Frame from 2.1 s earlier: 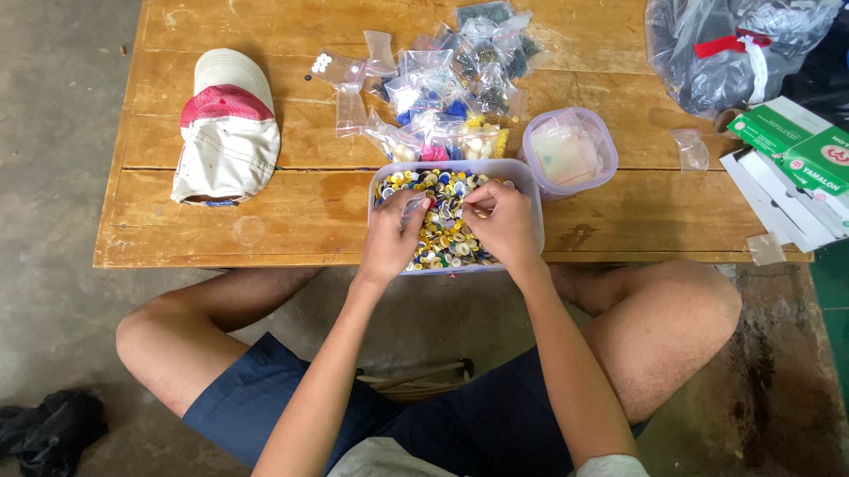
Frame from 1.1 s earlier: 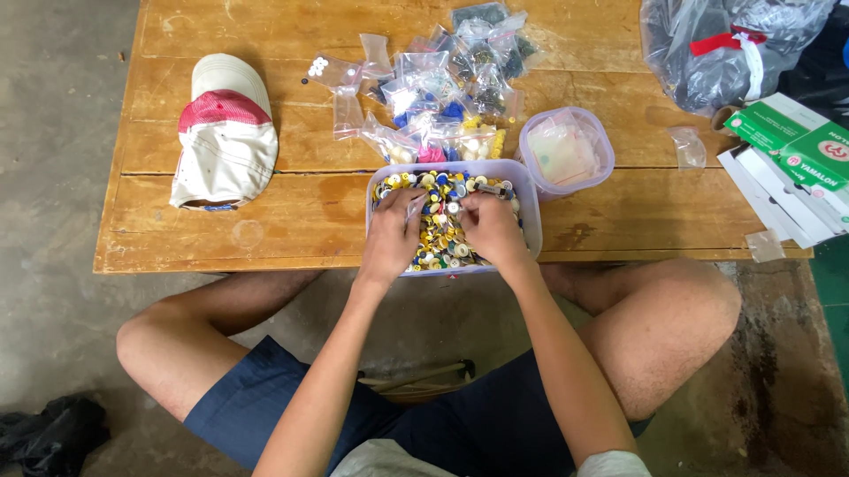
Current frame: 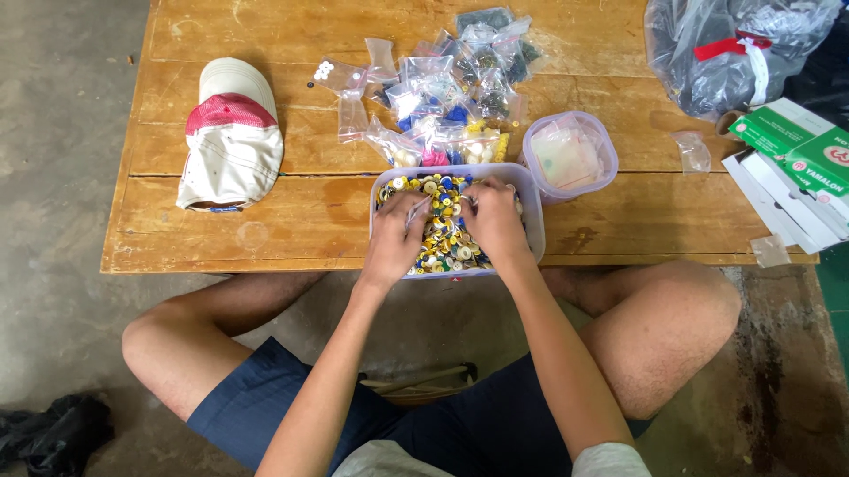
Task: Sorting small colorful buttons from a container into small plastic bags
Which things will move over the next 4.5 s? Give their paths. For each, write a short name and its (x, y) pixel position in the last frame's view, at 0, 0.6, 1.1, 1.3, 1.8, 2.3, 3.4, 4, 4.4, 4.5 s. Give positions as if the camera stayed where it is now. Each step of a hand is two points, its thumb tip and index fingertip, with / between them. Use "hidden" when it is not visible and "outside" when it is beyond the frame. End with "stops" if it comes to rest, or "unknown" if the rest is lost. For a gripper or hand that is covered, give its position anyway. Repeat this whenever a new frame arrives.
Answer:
small clear plastic bag: (418, 212) (419, 224) (422, 229) (422, 226) (421, 226) (419, 230) (391, 187) (407, 192) (417, 202) (418, 202)
small white button: hidden hidden (451, 224) (446, 219) (432, 223) hidden hidden hidden hidden hidden
left hand: (421, 208)/(433, 204) (443, 219)/(441, 206) (448, 242)/(439, 224) (450, 240)/(442, 211) (445, 239)/(437, 217) (444, 238)/(437, 229) (394, 190)/(398, 188) (415, 196)/(411, 201) (428, 214)/(419, 210) (426, 230)/(418, 209)
right hand: (464, 200)/(463, 194) (471, 198)/(465, 191) (442, 229)/(426, 217) (454, 224)/(428, 210) (440, 224)/(428, 214) (434, 237)/(424, 229) (438, 225)/(428, 216) (483, 208)/(468, 197) (446, 221)/(446, 212) (449, 215)/(446, 211)

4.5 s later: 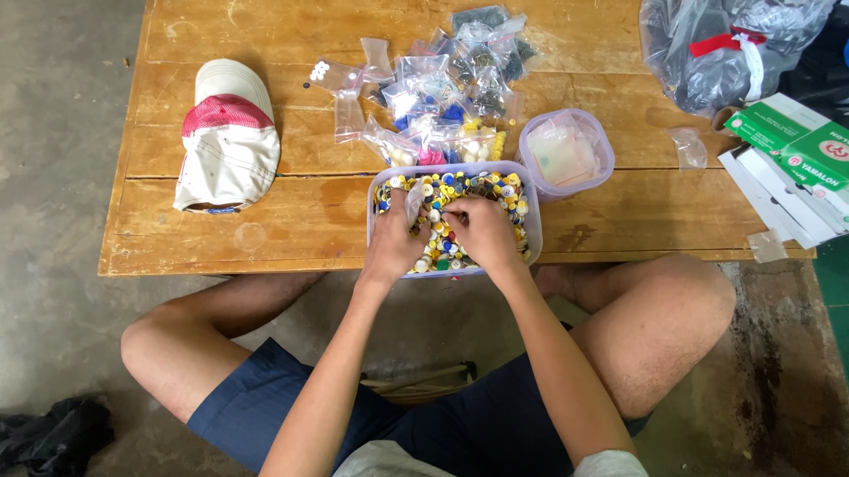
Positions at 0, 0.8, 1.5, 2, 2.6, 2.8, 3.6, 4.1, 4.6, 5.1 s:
small white button: hidden hidden hidden hidden (438, 219) (437, 215) (436, 211) (436, 211) (444, 193) (433, 207)
left hand: (424, 228)/(415, 208) (428, 239)/(423, 214) (422, 222)/(417, 210) (430, 234)/(422, 216) (424, 224)/(418, 212) (428, 221)/(428, 207) (423, 218)/(427, 214) (427, 216)/(428, 216) (441, 215)/(435, 203) (441, 218)/(433, 215)
right hand: (446, 214)/(443, 209) (445, 218)/(443, 210) (460, 228)/(455, 220) (436, 239)/(442, 224) (439, 222)/(438, 215) (444, 221)/(439, 212) (447, 220)/(439, 197) (442, 218)/(436, 201) (448, 201)/(447, 187) (445, 208)/(432, 192)

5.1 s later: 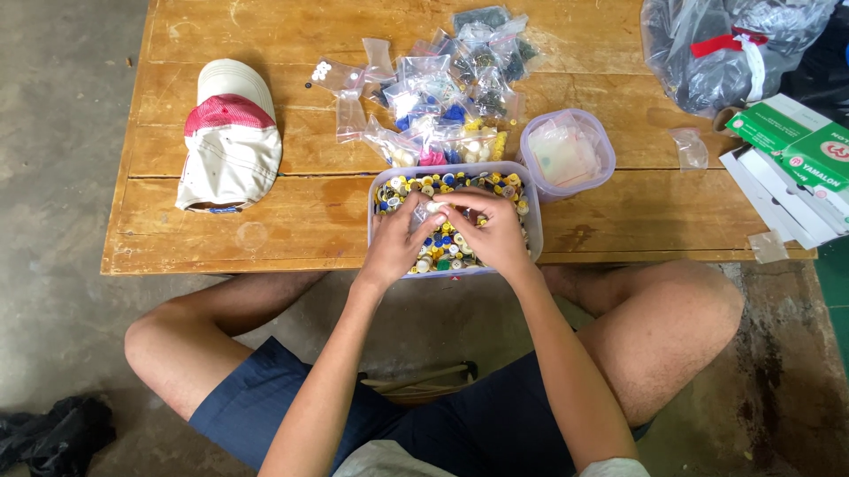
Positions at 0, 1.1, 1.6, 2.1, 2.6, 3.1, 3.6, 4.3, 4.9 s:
small clear plastic bag: (424, 213) (429, 215) (424, 203) (406, 196) (419, 196) (419, 202) (420, 197) (421, 203) (423, 208)
left hand: (442, 217)/(433, 215) (451, 229)/(436, 200) (428, 219)/(425, 203) (415, 200)/(422, 195) (427, 207)/(409, 181) (433, 213)/(413, 192) (430, 204)/(418, 195) (434, 207)/(415, 196) (429, 223)/(423, 191)
right hand: (446, 208)/(433, 192) (454, 209)/(441, 196) (466, 192)/(455, 178) (461, 223)/(455, 211) (454, 219)/(452, 214) (455, 217)/(453, 200) (453, 213)/(448, 207) (455, 235)/(447, 222) (447, 223)/(445, 213)

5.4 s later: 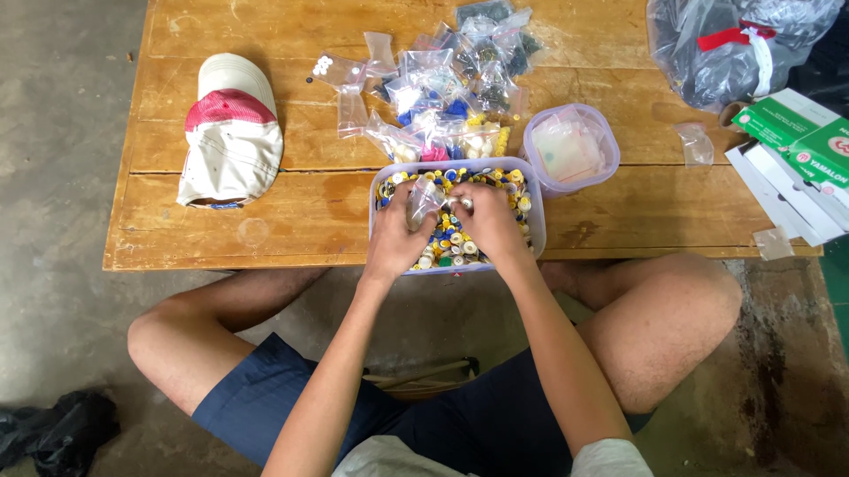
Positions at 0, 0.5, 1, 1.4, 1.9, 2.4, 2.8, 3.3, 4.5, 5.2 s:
small clear plastic bag: (424, 200) (429, 204) (434, 213) (434, 214) (408, 186) (408, 190) (423, 201) (424, 205) stops
left hand: (426, 215)/(421, 185) (441, 221)/(429, 191) (441, 231)/(437, 198) (446, 226)/(437, 194) (419, 193)/(412, 188) (423, 192)/(417, 184) (438, 209)/(430, 192) (421, 217)/(426, 199) (429, 226)/(432, 202) (417, 216)/(426, 198)
right hand: (453, 204)/(449, 192) (461, 206)/(459, 193) (467, 209)/(447, 186) (458, 204)/(447, 192) (496, 218)/(502, 194) (467, 210)/(451, 189) (470, 205)/(469, 200) (468, 216)/(466, 217) (451, 213)/(444, 206) (474, 195)/(465, 178)

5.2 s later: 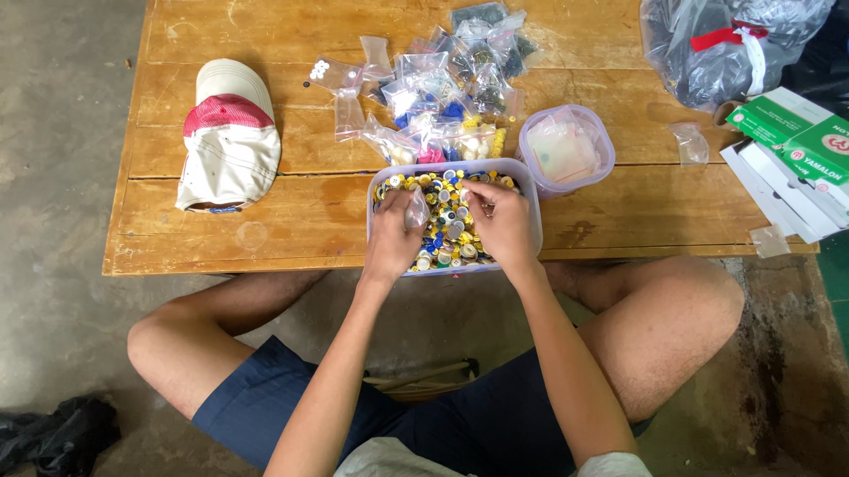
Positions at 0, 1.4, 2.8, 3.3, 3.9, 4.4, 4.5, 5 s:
small white button: hidden hidden hidden (466, 203) (464, 197) (453, 192) (448, 197) hidden
left hand: (414, 217)/(422, 199) (418, 224)/(424, 204) (443, 221)/(426, 208) (427, 205)/(411, 173) (444, 223)/(435, 195) stops
right hand: (470, 196)/(461, 179) (465, 225)/(470, 204) (460, 211)/(464, 200) (473, 199)/(466, 193) (466, 194)/(463, 183) (456, 202)/(453, 187) (453, 204)/(448, 192) (454, 211)/(441, 196)

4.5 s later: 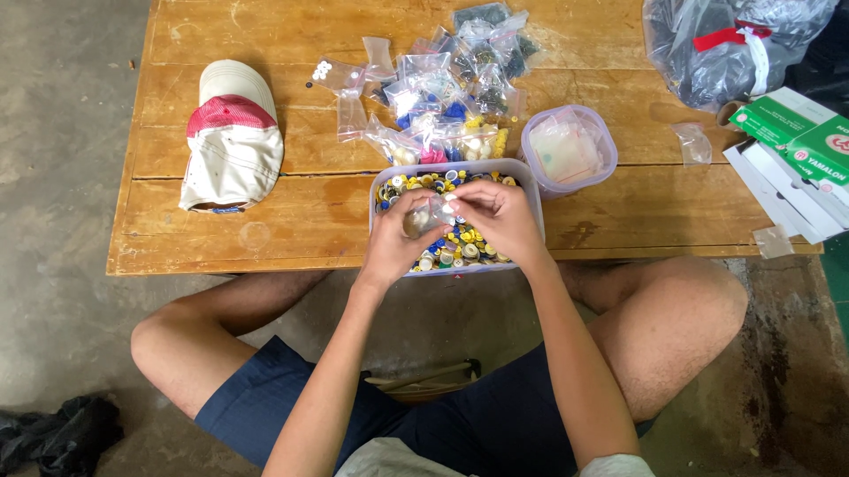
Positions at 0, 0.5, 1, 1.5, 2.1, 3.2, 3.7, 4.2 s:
small clear plastic bag: (428, 216) (428, 216) (428, 217) (384, 202) (410, 186) (418, 182) (402, 173) (400, 173)
left hand: (448, 232)/(437, 195) (445, 230)/(437, 194) (446, 229)/(437, 192) (355, 179)/(384, 174) (414, 196)/(407, 177) (417, 190)/(415, 187) (391, 187)/(400, 167) (389, 185)/(399, 163)
right hand: (455, 205)/(450, 192) (456, 211)/(443, 196) (456, 211)/(442, 194) (449, 224)/(435, 215) (457, 222)/(466, 211) (447, 217)/(454, 209) (449, 218)/(435, 202) (426, 219)/(419, 207)

